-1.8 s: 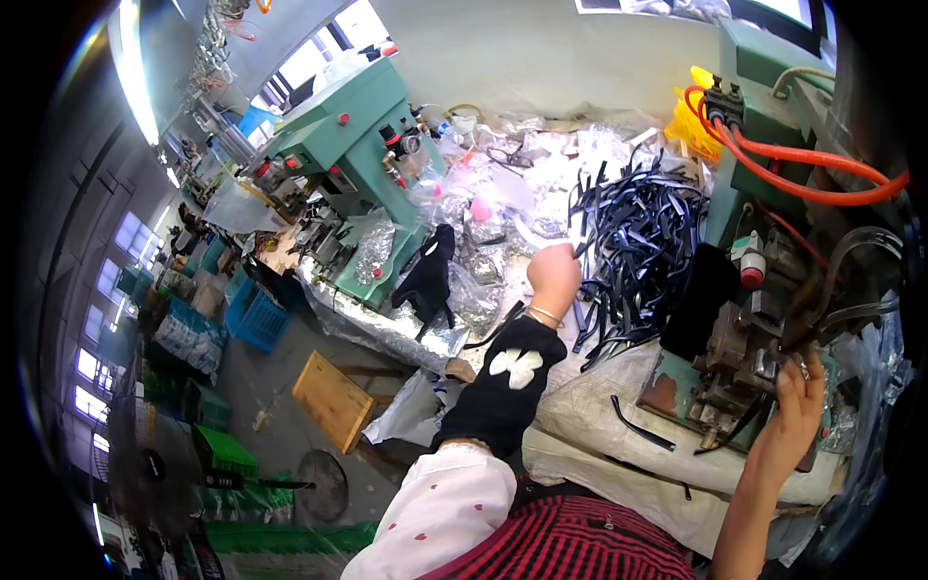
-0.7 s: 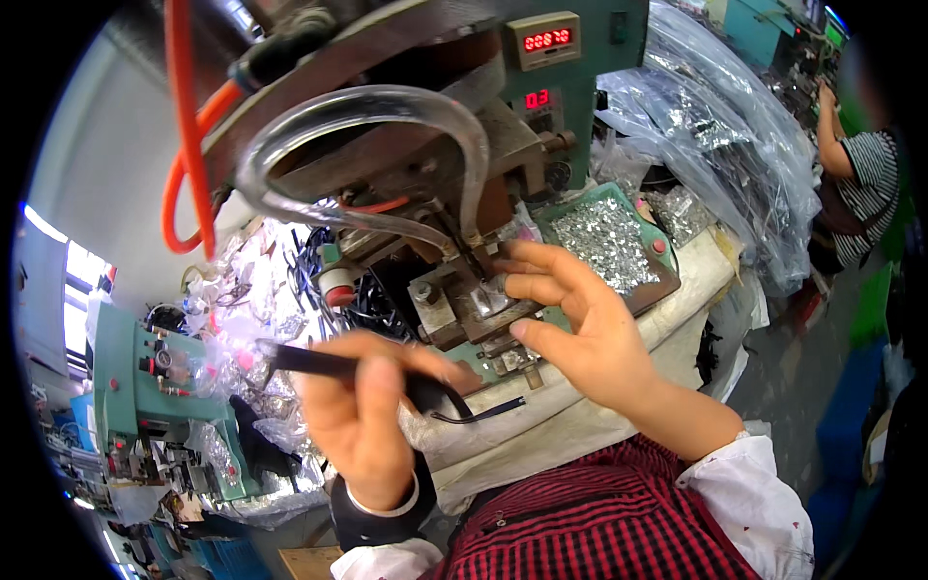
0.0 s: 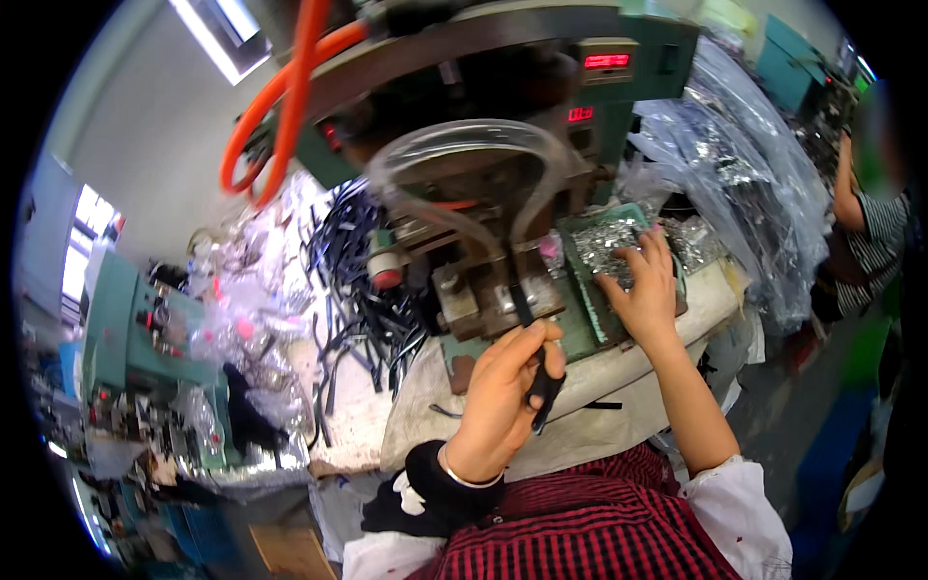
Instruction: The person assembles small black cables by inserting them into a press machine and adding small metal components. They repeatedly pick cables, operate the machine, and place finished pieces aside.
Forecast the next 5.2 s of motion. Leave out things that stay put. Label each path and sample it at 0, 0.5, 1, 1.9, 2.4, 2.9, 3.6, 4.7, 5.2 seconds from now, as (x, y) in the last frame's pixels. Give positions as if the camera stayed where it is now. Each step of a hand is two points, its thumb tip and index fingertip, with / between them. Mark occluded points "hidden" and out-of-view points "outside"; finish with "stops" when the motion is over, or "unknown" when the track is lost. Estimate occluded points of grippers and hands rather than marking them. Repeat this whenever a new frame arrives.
black eyeglass temple arm: (536, 352) (556, 355) (556, 355) hidden hidden hidden hidden hidden hidden
black eyeglass temple arm: hidden hidden (333, 314) (543, 366) (554, 352) (537, 360) (537, 360) hidden hidden
black eyeglass temple arm: hidden hidden hidden hidden hidden hidden (310, 326) (524, 359) (527, 358)
left hand: (533, 322)/(557, 331) (328, 336)/(324, 336) (340, 326)/(338, 323) (552, 373)/(547, 362) (552, 373)/(550, 362) (309, 323)/(298, 322) (322, 326)/(319, 321) (543, 368)/(545, 363) (546, 369)/(549, 358)
right hand: (609, 274)/(625, 264) (625, 259)/(626, 256) (654, 294)/(652, 284) (565, 291)/(561, 248) (631, 273)/(638, 263) (627, 260)/(631, 258) (584, 252)/(579, 239) (630, 281)/(635, 264) (606, 273)/(602, 261)

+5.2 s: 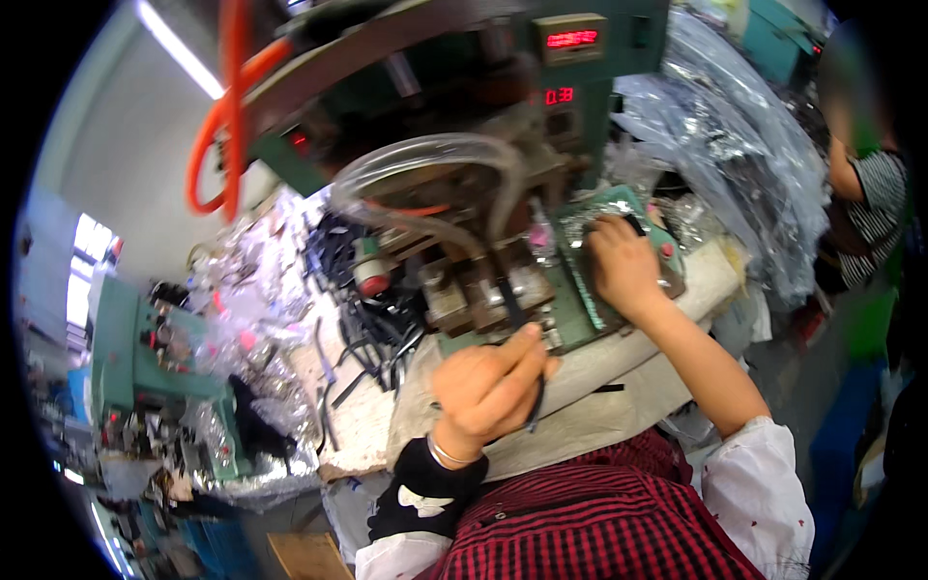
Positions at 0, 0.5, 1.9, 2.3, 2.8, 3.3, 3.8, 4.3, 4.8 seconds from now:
black eyeglass temple arm: (528, 348) (555, 345) (555, 345) hidden hidden hidden hidden hidden hidden
black eyeglass temple arm: hidden hidden (375, 341) (354, 288) (534, 349) (534, 347) (534, 347) (534, 347) hidden
black eyeglass temple arm: hidden hidden hidden hidden hidden hidden hidden (335, 310) (340, 342)
left hand: (543, 358)/(544, 347) (338, 379)/(337, 371) (338, 321)/(349, 309) (348, 272)/(352, 270) (547, 336)/(547, 330) (470, 363)/(469, 354) (319, 344)/(311, 345) (343, 308)/(350, 309) (392, 306)/(384, 297)
right hand: (604, 257)/(599, 245) (616, 242)/(616, 229) (515, 271)/(523, 238) (515, 289)/(524, 225) (630, 251)/(638, 243) (598, 242)/(598, 233) (625, 239)/(626, 234) (563, 266)/(563, 247) (529, 297)/(529, 243)

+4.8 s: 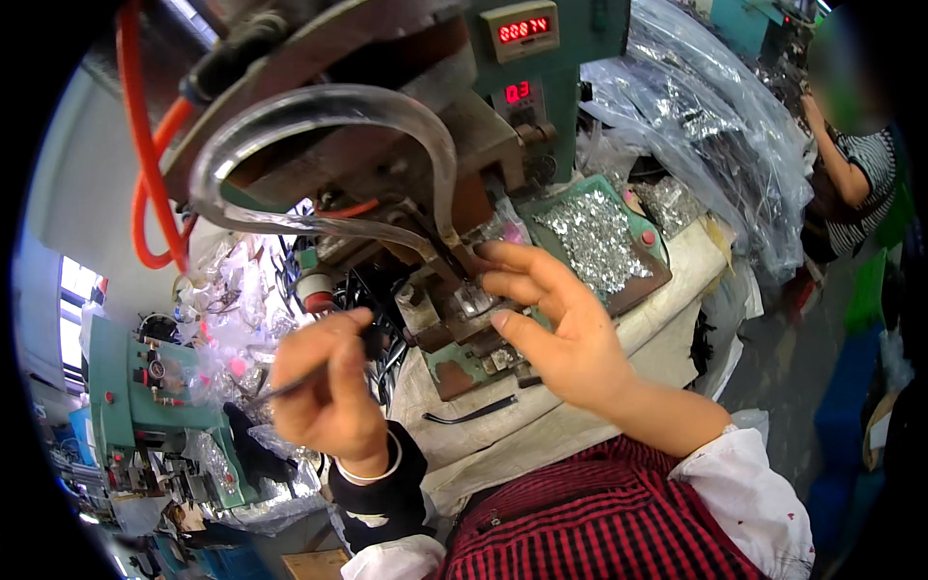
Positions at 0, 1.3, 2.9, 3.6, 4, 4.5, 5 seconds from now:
black eyeglass temple arm: (319, 370) (532, 345) hidden hidden hidden hidden hidden
black eyeglass temple arm: hidden hidden hidden hidden (320, 332) (311, 370) (521, 346)
left hand: (356, 335)/(346, 327) (339, 377)/(333, 381) (524, 343)/(522, 340) (368, 357)/(359, 353) (333, 338)/(319, 315) (329, 357)/(323, 349) (523, 340)/(521, 333)
right hand: (498, 307)/(493, 250) (575, 230)/(573, 220) (596, 245)/(601, 238) (599, 239)/(597, 227) (550, 262)/(549, 239) (478, 290)/(486, 234) (593, 251)/(597, 237)

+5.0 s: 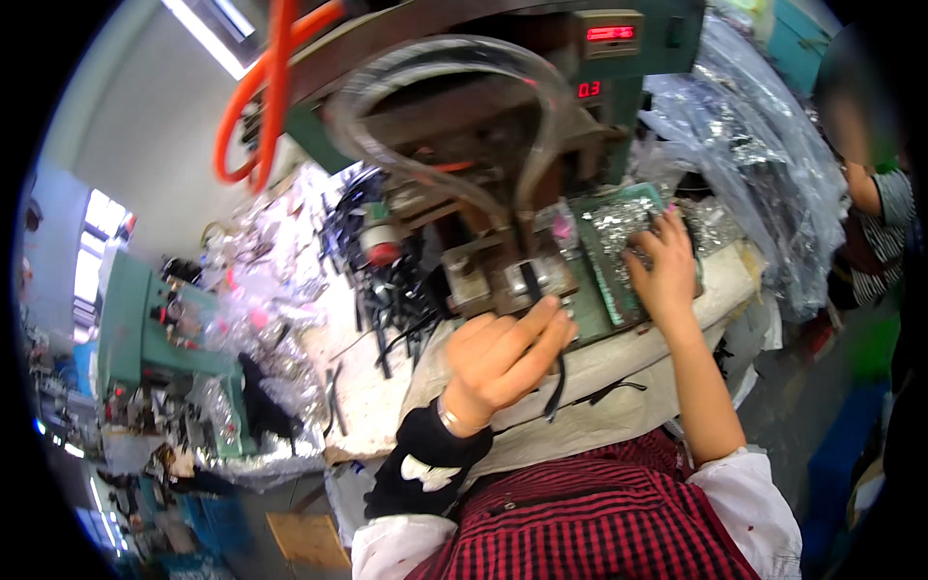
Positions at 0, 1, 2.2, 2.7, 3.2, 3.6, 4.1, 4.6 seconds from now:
black eyeglass temple arm: hidden (370, 298) (555, 341) (553, 341) (553, 341) (553, 341) hidden hidden
black eyeglass temple arm: hidden hidden hidden hidden hidden (361, 288) (459, 417) (554, 335)
left hand: (563, 326)/(564, 318) (387, 295)/(385, 289) (565, 345)/(562, 338) (503, 391)/(513, 381) (380, 325)/(380, 320) (374, 303)/(371, 296) (485, 409)/(468, 403) (570, 347)/(562, 339)
right hand: (633, 256)/(639, 243) (658, 249)/(661, 238) (633, 258)/(640, 240) (630, 243)/(634, 231) (654, 250)/(657, 245) (577, 260)/(574, 244) (539, 287)/(544, 234) (641, 255)/(646, 246)

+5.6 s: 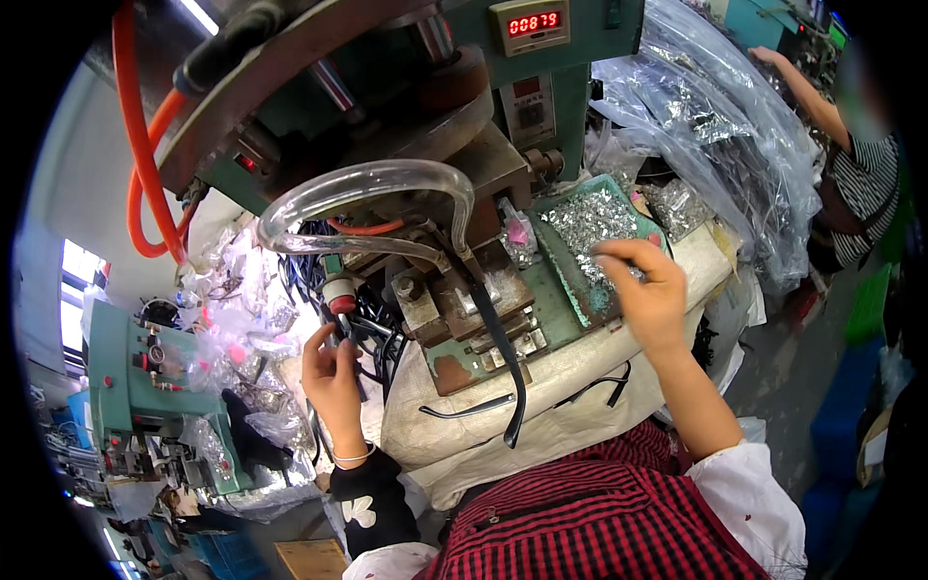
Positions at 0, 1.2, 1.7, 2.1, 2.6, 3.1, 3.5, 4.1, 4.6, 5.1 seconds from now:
black eyeglass temple arm: (336, 333) (508, 354) (507, 356) (507, 356) (507, 356) hidden hidden hidden hidden hidden
black eyeglass temple arm: hidden hidden hidden (346, 389) (338, 359) (500, 361) (497, 362) (491, 374) stops
black eyeglass temple arm: hidden hidden hidden hidden hidden hidden hidden hidden (368, 343) (397, 421)
left hand: (346, 342)/(336, 328) (516, 357)/(514, 356) (350, 377)/(346, 378) (357, 378)/(354, 378) (348, 346)/(353, 342) (522, 352)/(516, 349) (513, 357)/(515, 352) (394, 366)/(388, 364) (366, 345)/(363, 330) (419, 402)/(398, 392)
right hand: (599, 263)/(597, 250) (601, 247)/(604, 238) (595, 220)/(593, 210) (617, 255)/(614, 244) (486, 278)/(498, 238) (560, 257)/(557, 231) (572, 251)/(578, 234) (590, 226)/(592, 222) (510, 264)/(498, 252) (484, 300)/(484, 236)

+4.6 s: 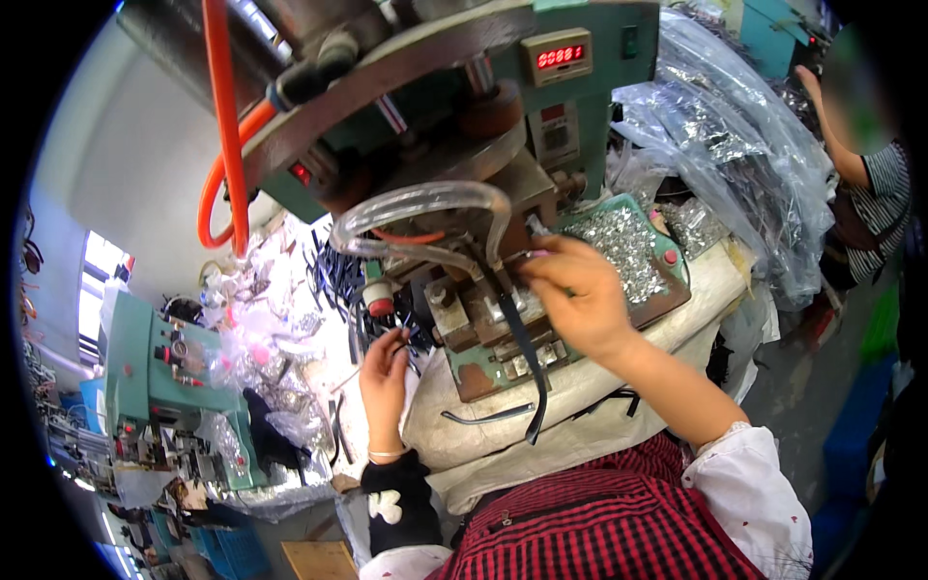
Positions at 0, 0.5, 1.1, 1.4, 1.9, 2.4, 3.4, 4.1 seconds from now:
black eyeglass temple arm: (399, 345) (433, 413) (534, 363) (540, 356) (535, 353) (535, 353) hidden hidden
black eyeglass temple arm: hidden hidden hidden hidden hidden (388, 333) (523, 363) (541, 356)
left hand: (397, 347)/(395, 332) (454, 397)/(436, 386) (545, 353)/(545, 347) (547, 353)/(541, 344) (338, 332)/(335, 330) (371, 334)/(366, 339) (536, 361)/(530, 356) (483, 401)/(485, 389)
right hand: (542, 275)/(531, 265) (518, 307)/(520, 249) (625, 257)/(628, 254) (641, 248)/(646, 241) (621, 250)/(623, 245) (627, 251)/(625, 239) (612, 269)/(614, 247) (616, 249)/(615, 241)

